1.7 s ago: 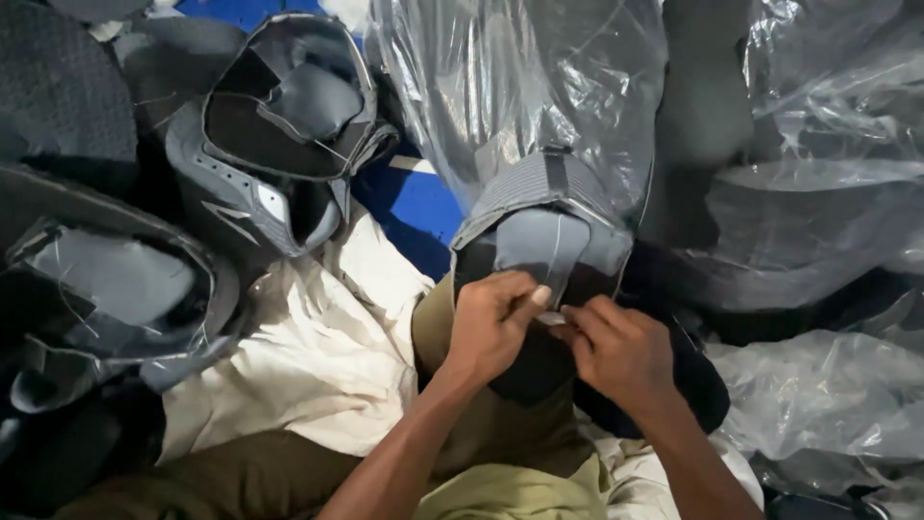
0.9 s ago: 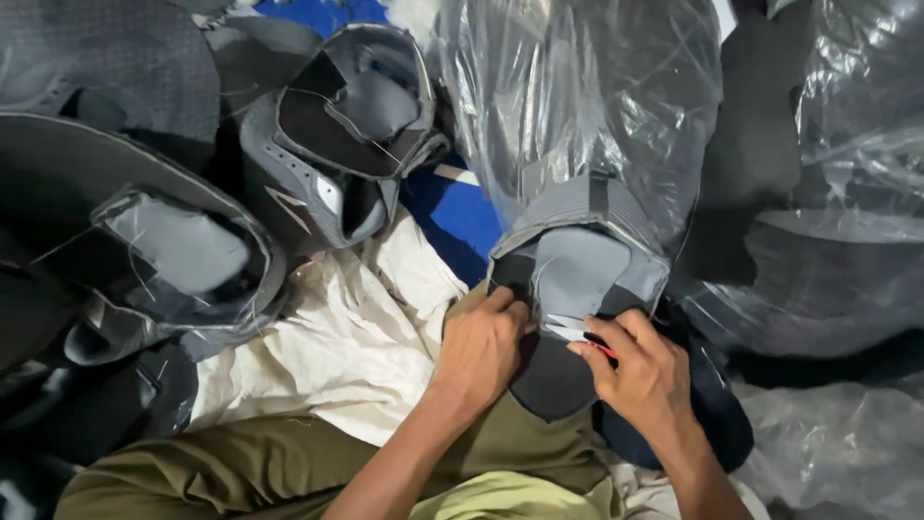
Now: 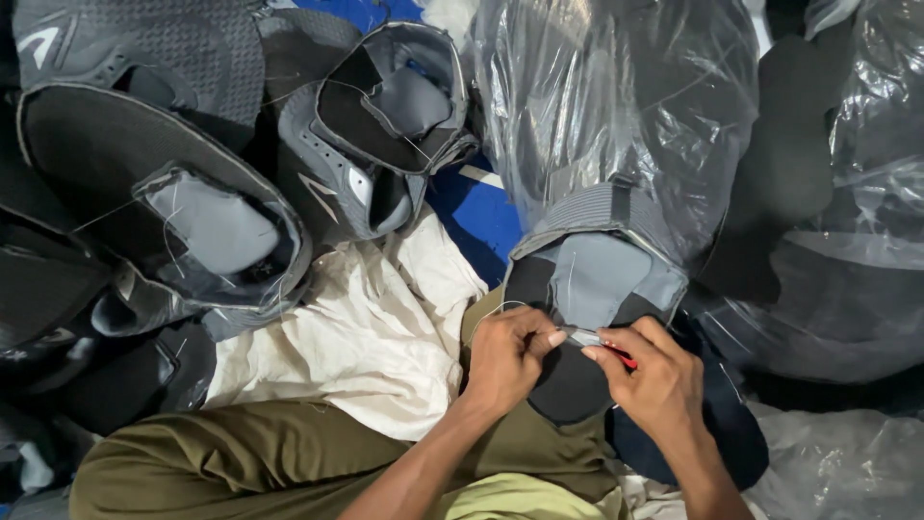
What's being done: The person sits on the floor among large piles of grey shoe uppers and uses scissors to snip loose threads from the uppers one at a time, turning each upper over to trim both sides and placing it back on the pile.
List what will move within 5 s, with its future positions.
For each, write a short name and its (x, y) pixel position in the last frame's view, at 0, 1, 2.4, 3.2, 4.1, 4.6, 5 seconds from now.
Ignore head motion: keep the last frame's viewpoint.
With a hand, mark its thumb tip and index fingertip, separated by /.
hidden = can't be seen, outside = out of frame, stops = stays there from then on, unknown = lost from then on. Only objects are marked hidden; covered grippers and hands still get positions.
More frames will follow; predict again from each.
grey shoe upper: (592, 296) (588, 299) (588, 285) (588, 319) (588, 290) (578, 245) (569, 297)
red-handled thread snips: (603, 345) (602, 347) (543, 323) (725, 362) (746, 352) (780, 333) (766, 243)
left hand: (561, 335)/(549, 339) (564, 336)/(553, 340) (518, 346)/(518, 326) (523, 326)/(502, 297) (630, 365)/(619, 326) (564, 345)/(565, 300) (509, 329)/(514, 296)
right hand: (589, 349)/(601, 335) (587, 350)/(601, 336) (533, 331)/(554, 311) (678, 347)/(691, 331) (705, 342)/(705, 342) (729, 302)/(738, 302) (711, 219)/(723, 223)

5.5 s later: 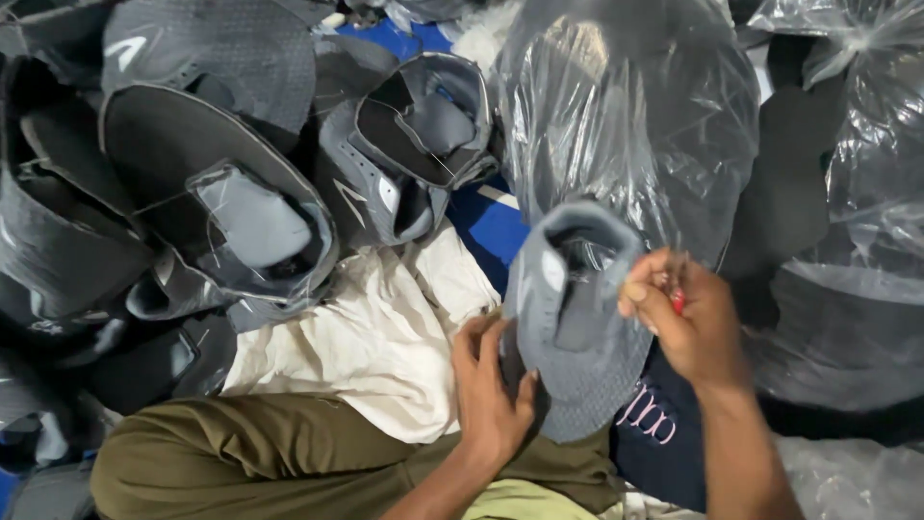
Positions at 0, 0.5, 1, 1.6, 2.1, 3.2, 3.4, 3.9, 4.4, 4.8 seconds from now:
grey shoe upper: (580, 321) (575, 295) (576, 305) (577, 305) (572, 305) (576, 307) (576, 307) (587, 310) (625, 334) (621, 323)
red-handled thread snips: (676, 292) (636, 346) (631, 375) (628, 371) (604, 372) (624, 352) (621, 352) (659, 359) (692, 347) (687, 333)
left hand: (530, 372)/(508, 322) (580, 335)/(576, 329) (572, 329)/(563, 340) (540, 337)/(537, 346) (554, 358)/(542, 362) (406, 289)/(375, 261) (467, 327)/(443, 286) (561, 350)/(533, 339) (452, 271)/(457, 280) (572, 335)/(544, 284)
right hand: (636, 286)/(637, 288) (604, 334)/(607, 324) (608, 384)/(630, 352) (602, 374)/(632, 359) (594, 380)/(608, 350) (592, 366)/(614, 333) (594, 359)/(612, 331) (615, 351)/(632, 318) (653, 344)/(674, 357) (645, 339)/(660, 340)

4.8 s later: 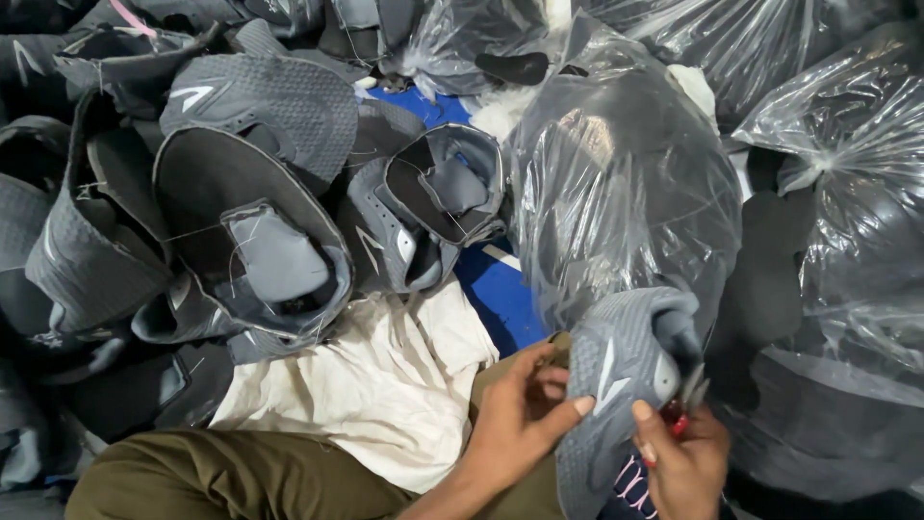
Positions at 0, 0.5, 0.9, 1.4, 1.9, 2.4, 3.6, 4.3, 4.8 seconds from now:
grey shoe upper: (621, 393) (615, 402) (604, 396) (609, 388) (604, 397) (644, 396) (620, 324) (585, 341) (576, 343)
red-handled thread snips: (681, 410) (665, 420) (647, 421) (599, 414) (645, 401) (726, 413) (688, 413) (681, 414) (682, 418)
left hand: (576, 399)/(551, 346) (554, 373)/(554, 370) (540, 367)/(541, 369) (544, 373)/(542, 384) (547, 376)/(547, 387) (470, 311)/(454, 276) (626, 360)/(622, 359) (607, 366)/(611, 365) (574, 355)/(583, 374)
right hand: (641, 411)/(656, 414) (621, 412)/(634, 420) (610, 416)/(652, 390) (577, 417)/(606, 397) (618, 400)/(651, 395) (672, 417)/(682, 382) (636, 415)/(658, 357) (654, 400)/(648, 382) (654, 405)/(652, 387)

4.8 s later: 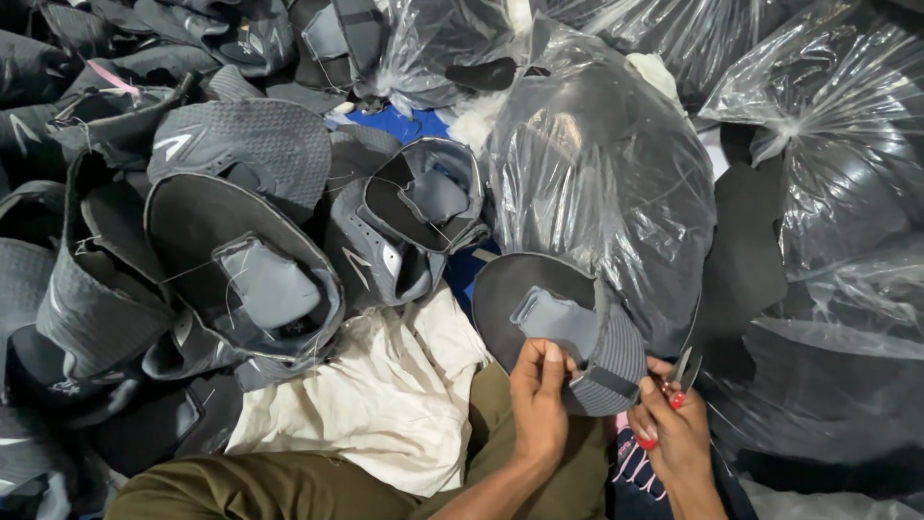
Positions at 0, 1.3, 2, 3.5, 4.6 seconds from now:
grey shoe upper: (560, 332) (574, 330) stops
red-handled thread snips: (674, 393) (709, 416) (700, 407) (691, 425) (720, 411)
left hand: (554, 346)/(566, 363) (627, 378)/(626, 385) (649, 396)/(645, 401) (648, 396)/(646, 391) (619, 400)/(617, 399)
right hand: (646, 384)/(643, 366) (693, 426)/(703, 409) (683, 420)/(719, 407) (683, 448)/(716, 436) (675, 408)/(700, 369)

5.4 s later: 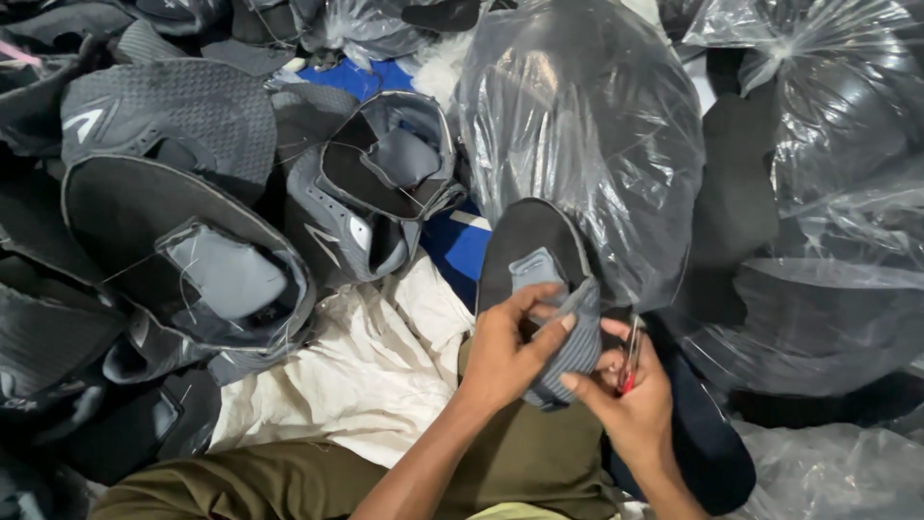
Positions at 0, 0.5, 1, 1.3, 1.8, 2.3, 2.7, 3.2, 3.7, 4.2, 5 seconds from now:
grey shoe upper: (540, 300) (531, 318) (520, 310) (512, 310) (521, 305) (623, 449) (568, 412) (560, 415) (564, 392) (565, 397) (530, 299)
red-handled thread snips: (631, 364) (622, 324) (661, 313) (624, 323) (630, 318) (618, 322) (608, 325) (596, 322) (612, 333) (631, 347) (581, 341)
left hand: (563, 325)/(555, 292) (544, 348)/(545, 308) (547, 348)/(548, 309) (553, 352)/(554, 317) (573, 342)/(566, 314) (614, 380)/(618, 356) (568, 347)/(562, 320) (562, 342)/(561, 334) (541, 324)/(534, 316) (562, 327)/(563, 307) (505, 304)/(503, 293)
right hand: (569, 379)/(598, 328) (579, 329)/(587, 295) (620, 305)/(614, 303) (581, 319)/(585, 309) (594, 316)/(594, 316) (663, 371)/(655, 352) (577, 321)/(579, 324) (571, 321)/(574, 326) (598, 356)/(602, 329) (604, 354)/(627, 326) (556, 344)/(579, 316)

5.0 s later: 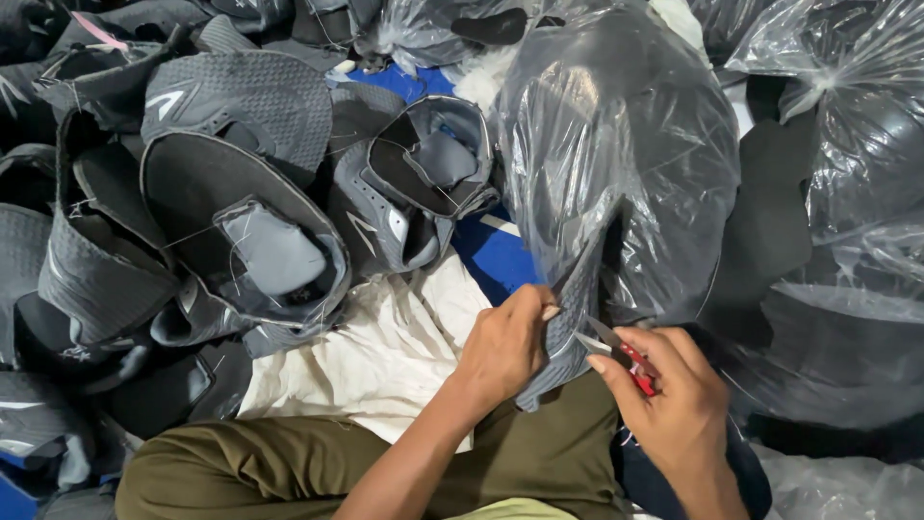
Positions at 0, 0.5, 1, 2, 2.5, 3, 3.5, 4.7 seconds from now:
grey shoe upper: (575, 311) (577, 308) (581, 305) (579, 303) (576, 295) (571, 306) (578, 306) (564, 327)
red-handled thread snips: (624, 357) (611, 348) (608, 346) (612, 357) (594, 345) (623, 385) (649, 377) (643, 400)
left hand: (549, 313)/(548, 302) (542, 323)/(549, 306) (550, 321)/(548, 313) (543, 301)/(545, 304) (543, 309)/(548, 305) (521, 295)/(533, 303) (453, 295)/(426, 248) (499, 301)/(524, 315)
right hand: (598, 357)/(624, 332) (585, 347)/(612, 328) (582, 346)/(610, 326) (582, 361)/(611, 334) (577, 346)/(600, 338) (590, 384)/(612, 372) (625, 379)/(642, 379) (600, 408)/(623, 389)

